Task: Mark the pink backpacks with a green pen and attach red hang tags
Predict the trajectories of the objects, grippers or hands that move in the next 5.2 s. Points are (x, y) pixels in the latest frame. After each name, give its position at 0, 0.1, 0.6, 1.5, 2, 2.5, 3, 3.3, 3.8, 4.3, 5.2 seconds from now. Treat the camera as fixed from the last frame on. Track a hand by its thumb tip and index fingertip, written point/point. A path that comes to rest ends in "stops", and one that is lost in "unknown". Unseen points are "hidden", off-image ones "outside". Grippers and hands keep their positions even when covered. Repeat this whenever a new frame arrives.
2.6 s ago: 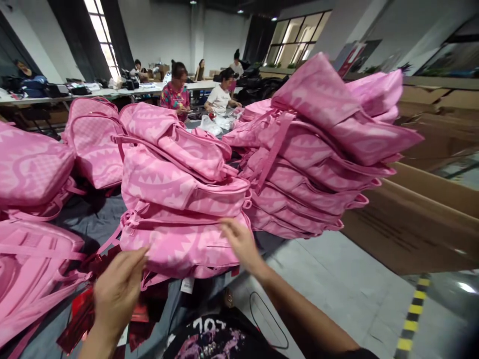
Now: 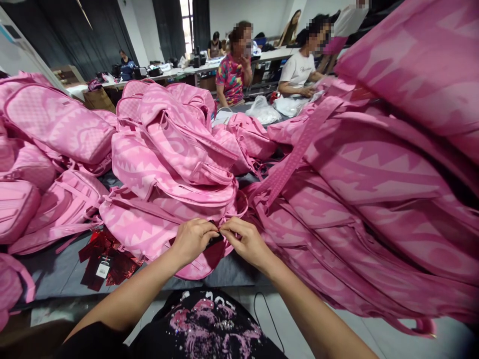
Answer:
left hand: (216, 232)/(217, 233) (216, 233)/(218, 234) (214, 235)/(215, 236) (217, 237)/(218, 243) (212, 237)/(220, 240) (214, 236)/(217, 238) (215, 235)/(215, 239) (215, 236)/(215, 238) (217, 238)/(221, 240) stops
right hand: (223, 230)/(220, 234) (223, 230)/(220, 235) (222, 233)/(220, 240) (224, 235)/(224, 243) (223, 236)/(225, 243) (223, 234)/(226, 242) (223, 233)/(224, 239) (222, 232)/(223, 237) stops

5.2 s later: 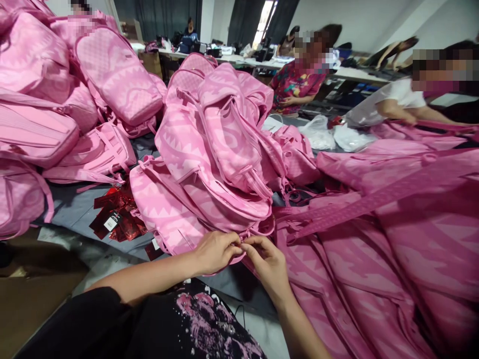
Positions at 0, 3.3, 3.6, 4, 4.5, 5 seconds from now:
red and black hang tag: hidden hidden hidden hidden (205, 193) (218, 187)

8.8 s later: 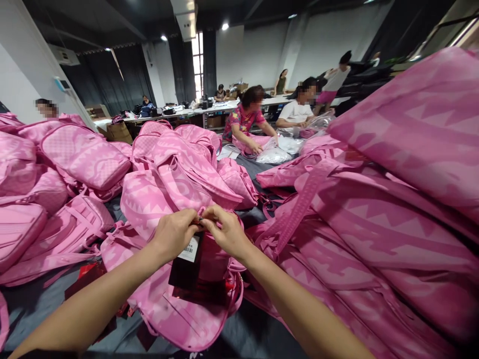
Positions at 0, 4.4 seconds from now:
bunch of red hang tags: (90, 282) outside
red and black hang tag: (187, 257) (190, 268)
left hand: (195, 223)/(197, 222) outside
right hand: (203, 219)/(203, 219) outside

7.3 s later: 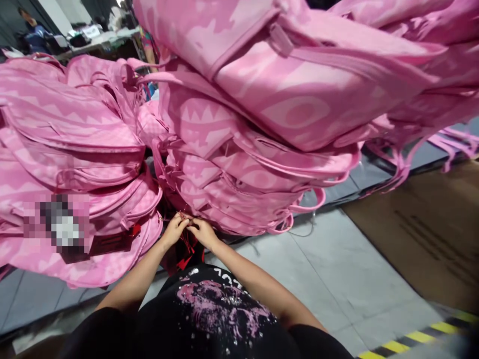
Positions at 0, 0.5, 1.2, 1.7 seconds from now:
bunch of red hang tags: (186, 249) (190, 247) (188, 244) (185, 235)
left hand: (188, 220)/(192, 220) (190, 223)/(190, 226) (183, 214)/(184, 213) (230, 242)/(226, 240)
right hand: (188, 227)/(185, 225) (205, 233)/(203, 238) (211, 236)/(208, 242) (220, 244)/(216, 248)

